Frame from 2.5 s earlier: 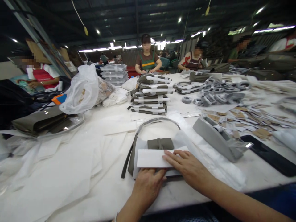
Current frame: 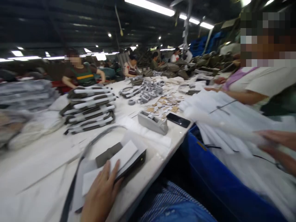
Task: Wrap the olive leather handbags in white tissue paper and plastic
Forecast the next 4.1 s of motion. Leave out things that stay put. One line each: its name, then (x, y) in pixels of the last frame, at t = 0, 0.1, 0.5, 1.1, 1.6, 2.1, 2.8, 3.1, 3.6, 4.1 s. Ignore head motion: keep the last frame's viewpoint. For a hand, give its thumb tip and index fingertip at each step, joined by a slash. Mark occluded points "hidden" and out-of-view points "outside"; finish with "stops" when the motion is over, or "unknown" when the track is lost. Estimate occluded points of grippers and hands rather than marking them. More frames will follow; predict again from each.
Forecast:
olive leather handbag: (111, 165) (111, 165) (110, 164) (112, 163) (110, 165) (110, 165) (110, 165) (110, 165) (110, 166) (103, 168)
flat white foam pad: (111, 166) (111, 166) (110, 162) (113, 164) (112, 166) (112, 166) (112, 166) (112, 166) (111, 166) (102, 169)
white foam roll: hidden hidden (125, 177) (115, 182) outside stops
translucent white tissue strip: hidden hidden hidden hidden hidden (148, 136) (151, 144) (148, 142) (141, 159) (132, 162)
left hand: (116, 177)/(117, 162) (114, 176)/(116, 161) (116, 178)/(115, 159) (112, 181)/(117, 161) (114, 180)/(119, 161) (117, 174)/(122, 159) (118, 174)/(122, 158) (119, 172)/(121, 158) (117, 173)/(121, 157) (110, 174)/(107, 159)

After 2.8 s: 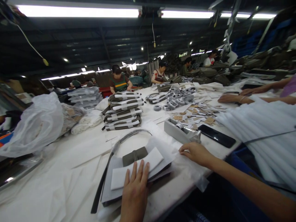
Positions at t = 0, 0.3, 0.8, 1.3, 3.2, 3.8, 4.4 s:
olive leather handbag: (137, 168) (137, 168) (136, 168) (131, 169) (135, 175) stops
flat white foam pad: (138, 170) (138, 170) (137, 169) (131, 170) (136, 178) stops
translucent white tissue strip: (179, 157) (177, 155) (169, 172) (161, 172) (150, 137) (146, 138) (141, 138)
left hand: (143, 179)/(148, 164) (144, 178)/(147, 163) (142, 178)/(147, 163) (136, 177)/(137, 161) (145, 189)/(151, 175) stops
right hand: (181, 151)/(179, 153) (185, 157)/(183, 158) (170, 179)/(172, 182) (161, 177)/(162, 175) (144, 140)/(146, 137) unknown

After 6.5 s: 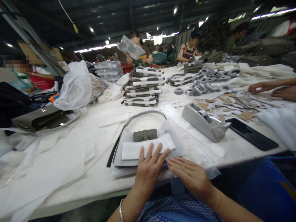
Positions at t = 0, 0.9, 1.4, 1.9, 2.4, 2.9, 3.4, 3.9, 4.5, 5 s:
translucent white tissue strip: (166, 150) (168, 153) (169, 154) (170, 154) (172, 161) (170, 156) (166, 140) (167, 140) (171, 159) (173, 159)
left hand: (164, 163)/(169, 150) (154, 159)/(165, 146) (155, 158)/(165, 145) (161, 156)/(165, 146) stops
right hand: (178, 173)/(167, 169) (180, 173)/(170, 170) (181, 156)/(168, 149) (180, 157)/(168, 150) (182, 169)/(171, 164) (170, 149)/(163, 142) (160, 128)/(159, 129) (161, 127)/(160, 127) (195, 174)/(182, 169) (182, 164)/(181, 152)

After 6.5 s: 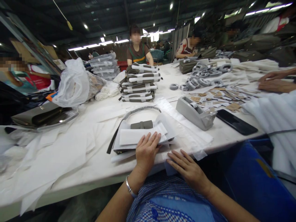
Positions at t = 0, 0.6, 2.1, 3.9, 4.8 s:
translucent white tissue strip: (164, 141) (162, 136) (160, 132) stops
piece of clear tape: hidden hidden (200, 105) hidden (158, 133)
left hand: (160, 145)/(161, 134) (159, 144)/(160, 135) (153, 144)/(159, 135) (154, 143)/(159, 135) (154, 142)/(159, 136)
right hand: (182, 167)/(168, 161) (182, 172)/(167, 169) (199, 103)/(201, 107) unknown

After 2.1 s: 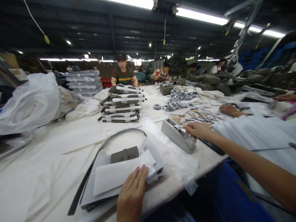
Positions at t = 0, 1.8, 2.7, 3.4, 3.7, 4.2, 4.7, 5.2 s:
olive leather handbag: (124, 168) (124, 168) (124, 168) (124, 168) (124, 168) (124, 168) (125, 165) (126, 160)
flat white foam pad: (125, 173) (125, 173) (125, 173) (125, 173) (125, 173) (125, 173) (127, 166) (128, 160)
white foam roll: (104, 209) (104, 209) (104, 209) (104, 209) (104, 209) (104, 209) (104, 209) (126, 183)
translucent white tissue strip: (148, 163) (149, 165) (149, 165) (148, 162) (147, 161) (148, 164) (148, 160) (146, 157)
piece of clear tape: (183, 128) hidden (146, 163) hidden hidden hidden hidden hidden
left hand: (140, 183)/(147, 168) (142, 182)/(148, 168) (142, 180)/(147, 170) (142, 181)/(147, 170) (143, 180)/(147, 169) (144, 181)/(148, 169) (107, 196)/(118, 174) (109, 187)/(117, 172)

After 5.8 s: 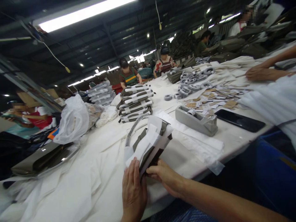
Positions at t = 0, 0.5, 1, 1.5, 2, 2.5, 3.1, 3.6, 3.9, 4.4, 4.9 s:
olive leather handbag: (148, 144) (142, 142) (138, 141) (143, 138) (163, 147) (159, 148) stops
flat white foam pad: (146, 143) (136, 139) (132, 139) (137, 136) (163, 145) (161, 150) stops
white foam roll: (154, 152) (141, 152) (138, 149) (144, 142) hidden hidden hidden hidden hidden hidden hidden
translucent white tissue strip: (156, 131) (147, 131) (141, 128) (150, 124) (178, 137) (176, 138) (174, 138) (174, 138) (174, 138) hidden hidden
translucent white tissue strip: hidden (182, 134) (170, 145) (159, 165) (156, 174) (143, 143) (134, 142) (147, 163) (148, 169) (151, 164) (150, 161)
left hand: (142, 175)/(138, 162) (136, 170)/(128, 159) (134, 167)/(125, 157) (138, 163)/(132, 154) (156, 168)/(161, 159) (159, 171)/(164, 162) (157, 170)/(163, 161) (157, 171)/(157, 163) (151, 172)/(152, 163) (150, 174)/(156, 161) (155, 174)/(157, 162)
right hand: (146, 172)/(140, 162) (178, 148)/(171, 142) (170, 154)/(170, 156) (147, 169)/(141, 157) (157, 161)/(153, 163) (138, 138)/(141, 137) (137, 144)/(137, 145) (157, 166)/(149, 169) (162, 174)/(154, 179) (151, 144)/(150, 143) (144, 147)/(149, 151)

